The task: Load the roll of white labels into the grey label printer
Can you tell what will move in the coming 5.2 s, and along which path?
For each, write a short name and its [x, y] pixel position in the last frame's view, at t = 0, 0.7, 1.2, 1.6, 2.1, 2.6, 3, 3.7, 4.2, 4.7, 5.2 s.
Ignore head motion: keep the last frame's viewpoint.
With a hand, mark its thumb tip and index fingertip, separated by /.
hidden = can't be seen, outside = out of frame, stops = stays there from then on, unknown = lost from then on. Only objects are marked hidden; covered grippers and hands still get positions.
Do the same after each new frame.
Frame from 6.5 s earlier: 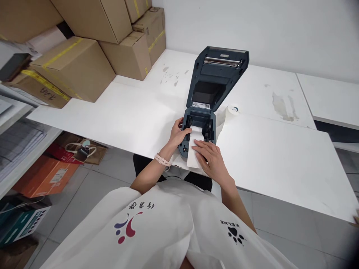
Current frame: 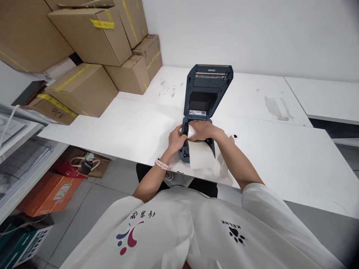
grey label printer: [201, 115] [202, 114] [202, 114] [202, 115] [199, 135] [199, 136] [199, 137] [199, 137] [199, 139] [203, 131] [202, 115]
left hand: [184, 137]/[184, 125] [188, 134]/[184, 125] [193, 142]/[182, 130] [195, 150]/[182, 133] [177, 144]/[175, 134] [190, 146]/[186, 136] [187, 154]/[178, 143] [190, 169]/[187, 179] [180, 151]/[179, 139] [173, 140]/[179, 124] [185, 136]/[183, 128]
right hand: [192, 139]/[189, 128] [190, 163]/[185, 152] [193, 166]/[188, 153] [229, 84]/[226, 72] [211, 141]/[212, 126] [206, 148]/[210, 135] [207, 147]/[210, 133] [201, 143]/[216, 126] [216, 149]/[216, 137] [231, 141]/[224, 126] [218, 85]/[234, 64]

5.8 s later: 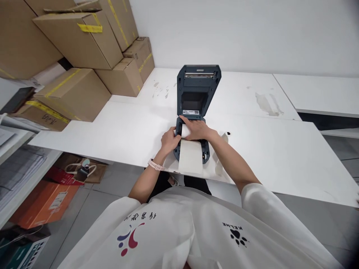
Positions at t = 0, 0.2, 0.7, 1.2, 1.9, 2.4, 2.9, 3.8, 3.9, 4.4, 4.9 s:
grey label printer: [194, 114] [194, 113] [194, 115] [194, 113] [195, 114] [195, 113] [194, 113] [195, 114] [194, 116] [193, 136] [193, 137]
small white label roll: [227, 135] [227, 135] [227, 135] [227, 135] [188, 137] stops
large white label roll: [190, 131] [197, 128] [229, 112] [225, 116] stops
left hand: [177, 136]/[178, 129] [178, 136]/[177, 129] [177, 136]/[177, 128] [178, 136]/[178, 128] [178, 137]/[178, 128] [183, 136]/[179, 127] [184, 135]/[179, 126] [189, 158]/[174, 139] [187, 160]/[175, 140] [185, 145]/[174, 136] [184, 152]/[175, 141]
right hand: [187, 138]/[181, 115] [197, 138]/[188, 115] [223, 117]/[229, 105] [225, 142]/[223, 133] [188, 136]/[184, 133] [185, 172]/[185, 152] [191, 163]/[185, 155] [233, 59]/[212, 59] [238, 69]/[210, 72] [202, 146]/[213, 134] [201, 146]/[213, 139]

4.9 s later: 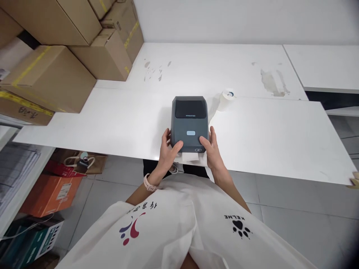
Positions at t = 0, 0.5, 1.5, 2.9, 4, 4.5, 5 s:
grey label printer: [190, 125] [189, 125] [191, 114] [191, 99] stops
small white label roll: [187, 125] [187, 125] [187, 125] [230, 120] hidden [226, 117] [226, 117]
large white label roll: [227, 99] [227, 99] [227, 99] [227, 99] [212, 98] [184, 117] [187, 117]
left hand: [180, 142]/[171, 130] [189, 154]/[183, 166] [172, 119]/[168, 106] [176, 126]/[172, 105] [177, 125]/[167, 105] [176, 126]/[168, 106] [176, 124]/[171, 106]
right hand: [199, 135]/[211, 126] [197, 134]/[215, 119] [216, 100]/[232, 71] [228, 124]/[225, 111] [207, 105]/[201, 91] [184, 126]/[180, 114] [181, 148]/[177, 136]

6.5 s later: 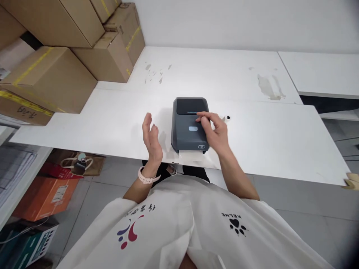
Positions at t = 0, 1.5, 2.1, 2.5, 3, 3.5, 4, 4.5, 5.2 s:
grey label printer: [191, 125] [190, 127] [190, 127] [190, 125] [193, 105] [192, 101] stops
large white label roll: hidden hidden hidden hidden [189, 120] [189, 120] [191, 120] [228, 92] [219, 101]
left hand: [154, 126]/[148, 112] [188, 160]/[187, 170] [167, 149]/[174, 155] [171, 144]/[170, 130] [178, 121]/[172, 109] [177, 126]/[176, 112] stops
right hand: [208, 117]/[197, 115] [197, 133]/[204, 116] [202, 136]/[209, 122] [205, 144]/[210, 127] [216, 80]/[239, 47] [194, 97]/[195, 82] [196, 130]/[184, 115] [222, 103]/[225, 85] [226, 126]/[222, 119]

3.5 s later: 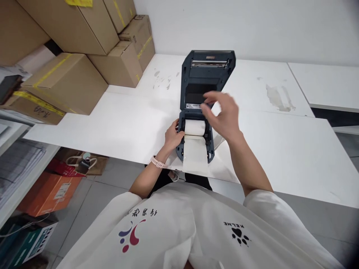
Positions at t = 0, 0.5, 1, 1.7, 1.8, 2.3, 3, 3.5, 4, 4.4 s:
small white label roll: [234, 129] [234, 129] [234, 129] [235, 131] [239, 130] [192, 131] stops
large white label roll: [195, 128] [197, 127] [236, 101] [226, 110] [226, 110] [226, 110] [226, 110] [226, 110] [226, 110] hidden
left hand: [182, 133]/[182, 118] [181, 133]/[182, 117] [181, 133]/[181, 117] [181, 133]/[181, 117] [181, 133]/[181, 117] [182, 134]/[181, 118] [187, 131]/[180, 118] [187, 130]/[180, 117] [192, 154]/[178, 136] [192, 156]/[177, 136]
right hand: [202, 106]/[203, 91] [202, 138]/[190, 122] [230, 112]/[233, 94] [232, 135]/[229, 127] [232, 133]/[228, 124] [191, 130]/[185, 123] [189, 171]/[186, 150] [189, 161]/[187, 152] [230, 111]/[230, 94] [256, 68]/[221, 66]

